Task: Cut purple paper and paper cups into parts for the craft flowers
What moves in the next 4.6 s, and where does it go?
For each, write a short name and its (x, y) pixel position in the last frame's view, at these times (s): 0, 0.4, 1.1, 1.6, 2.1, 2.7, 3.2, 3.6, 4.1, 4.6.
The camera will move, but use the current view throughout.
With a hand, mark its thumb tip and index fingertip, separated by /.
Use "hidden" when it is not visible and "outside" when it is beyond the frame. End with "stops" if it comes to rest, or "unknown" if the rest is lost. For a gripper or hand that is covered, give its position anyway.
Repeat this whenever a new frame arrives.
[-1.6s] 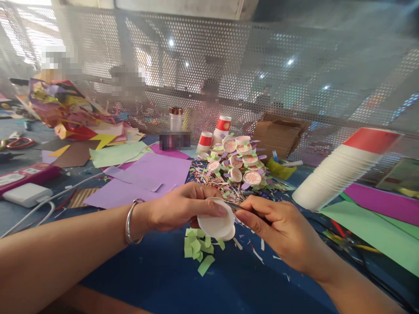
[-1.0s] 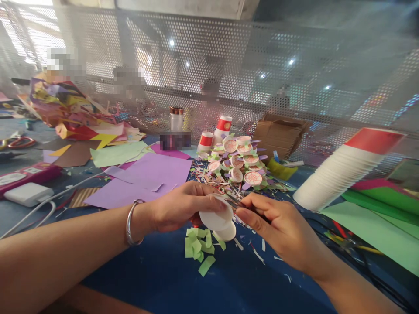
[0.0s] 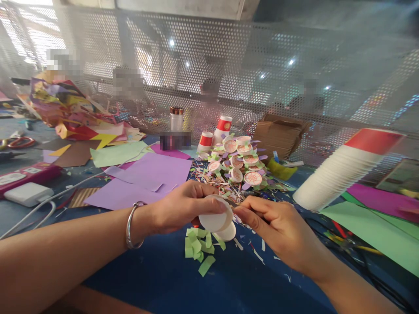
white paper cup bottom: (215, 214) (214, 218) (216, 219) (214, 204) (222, 203) (222, 201) (216, 208) (215, 207) (215, 197) (214, 189)
small dark thread snips: (237, 207) (237, 208) (238, 208) (237, 204) (240, 203) (248, 195) (241, 202) (242, 205) (240, 201) (238, 203)
left hand: (230, 207)/(222, 218) (230, 210)/(219, 221) (230, 211)/(224, 221) (227, 207)/(216, 217) (218, 203)/(228, 209) (216, 204)/(231, 200) (224, 223)/(234, 209) (232, 219)/(233, 217) (226, 213)/(223, 188) (222, 204)/(220, 179)
right hand: (235, 209)/(254, 231) (236, 211)/(256, 234) (238, 212)/(262, 236) (236, 207)/(256, 230) (231, 208)/(234, 216) (230, 201)/(232, 211) (226, 206)/(229, 218) (229, 209)/(234, 223) (229, 202)/(228, 208) (228, 210)/(228, 202)

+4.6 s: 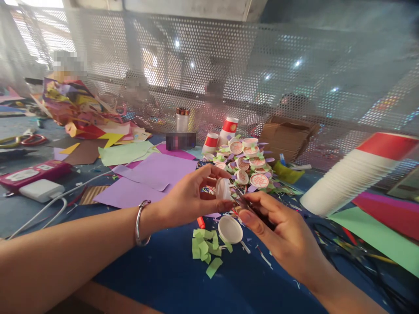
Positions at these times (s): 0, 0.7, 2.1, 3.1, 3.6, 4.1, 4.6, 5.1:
left hand: (232, 206)/(230, 181) (225, 201)/(233, 178) (229, 206)/(234, 180) (229, 202)/(232, 178) (229, 206)/(233, 180) (226, 204)/(236, 181) (228, 201)/(224, 180) (236, 215)/(223, 190)
right hand: (238, 213)/(237, 204) (237, 216)/(239, 220) (237, 215)/(245, 226) (240, 209)/(238, 212) (237, 212)/(247, 228) (238, 213)/(247, 229) (242, 205)/(244, 215) (237, 216)/(239, 219)

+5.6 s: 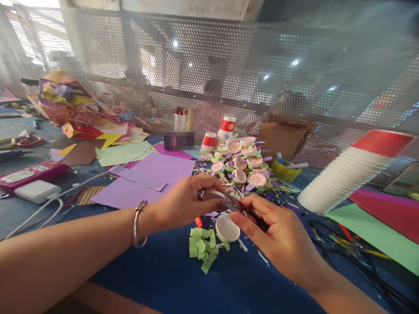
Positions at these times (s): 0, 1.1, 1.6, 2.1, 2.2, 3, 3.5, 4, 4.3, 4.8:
white paper cup bottom: (215, 195) (215, 190) (217, 194) (219, 198) (219, 199) (221, 204) (223, 210) (225, 204) (227, 208) (231, 211)
small dark thread snips: (242, 209) (242, 203) (242, 206) (243, 208) (243, 209) (244, 213) (246, 214) (240, 199) (239, 194) (252, 196)
left hand: (226, 207)/(227, 199) (225, 196)/(222, 190) (227, 202)/(222, 196) (229, 210)/(227, 203) (230, 209)/(229, 202) (234, 218)/(229, 211) (238, 217)/(227, 212) (229, 209)/(226, 205) (229, 210)/(227, 210) (230, 233)/(239, 191)
right hand: (231, 215)/(234, 215) (235, 210)/(236, 216) (235, 212)/(240, 219) (233, 217)/(241, 223) (233, 216)/(240, 221) (234, 217)/(247, 231) (235, 215)/(245, 232) (240, 198)/(239, 210) (237, 200)/(236, 210) (237, 202)/(242, 205)

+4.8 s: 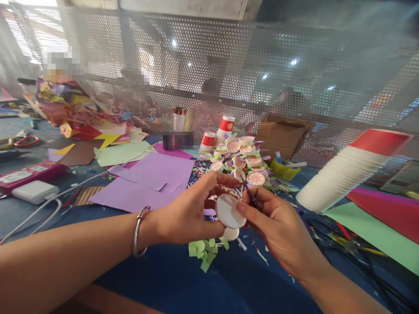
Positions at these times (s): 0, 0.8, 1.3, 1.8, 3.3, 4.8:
white paper cup bottom: (230, 210) (232, 212) (231, 213) (229, 207) (219, 190) (220, 193)
small dark thread snips: (251, 195) (254, 200) (250, 201) (253, 200) (236, 208) (236, 204)
left hand: (229, 232)/(238, 190) (226, 192)/(244, 197) (228, 187)/(251, 226) (227, 188)/(241, 199) (222, 207)/(227, 181) (225, 213)/(227, 184)
right hand: (236, 201)/(241, 204) (239, 203)/(242, 203) (236, 205)/(240, 203) (239, 203)/(243, 201) (232, 212)/(229, 214) (231, 209)/(233, 217)

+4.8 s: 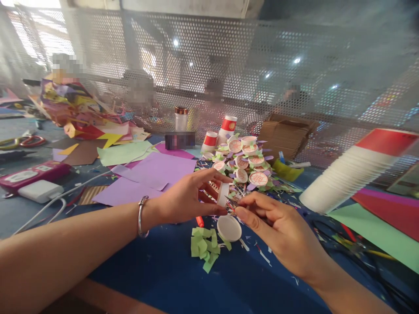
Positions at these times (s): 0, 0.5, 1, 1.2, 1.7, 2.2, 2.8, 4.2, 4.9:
white paper cup bottom: (223, 194) (219, 191) (220, 190) (220, 190) (220, 190) (223, 190) (220, 188) (223, 215) (221, 220)
small dark thread snips: (239, 205) (241, 204) (240, 208) (240, 209) (240, 209) (242, 211) (239, 206) (248, 204) (249, 199)
left hand: (227, 214)/(230, 184) (227, 210)/(223, 183) (228, 209)/(224, 183) (229, 208)/(224, 183) (228, 210)/(226, 182) (230, 213)/(227, 183) (226, 206)/(224, 179) (228, 219)/(226, 220) (238, 223)/(228, 226)

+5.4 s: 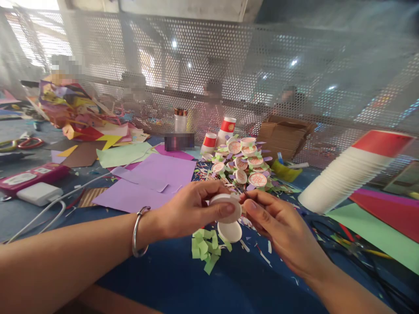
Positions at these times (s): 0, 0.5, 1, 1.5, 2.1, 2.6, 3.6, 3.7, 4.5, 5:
small dark thread snips: (245, 201) (243, 202) (247, 211) (248, 212) (244, 210) (242, 208) (240, 203) (240, 204) (246, 199) (246, 201)
left hand: (239, 210)/(231, 212) (231, 206)/(231, 207) (237, 214)/(229, 219) (238, 213)/(226, 220) (235, 214)/(227, 219) (235, 214)/(229, 218) (235, 207)/(234, 218) (234, 207)/(235, 217) (236, 211)/(236, 202) (229, 190)/(240, 206)
right hand: (241, 202)/(237, 206) (239, 209)/(237, 211) (239, 215)/(243, 222) (240, 215)/(248, 226) (237, 212)/(248, 228) (237, 209)/(248, 231) (239, 207)/(246, 230) (240, 206)/(248, 229) (238, 210)/(238, 211) (235, 208)/(235, 209)

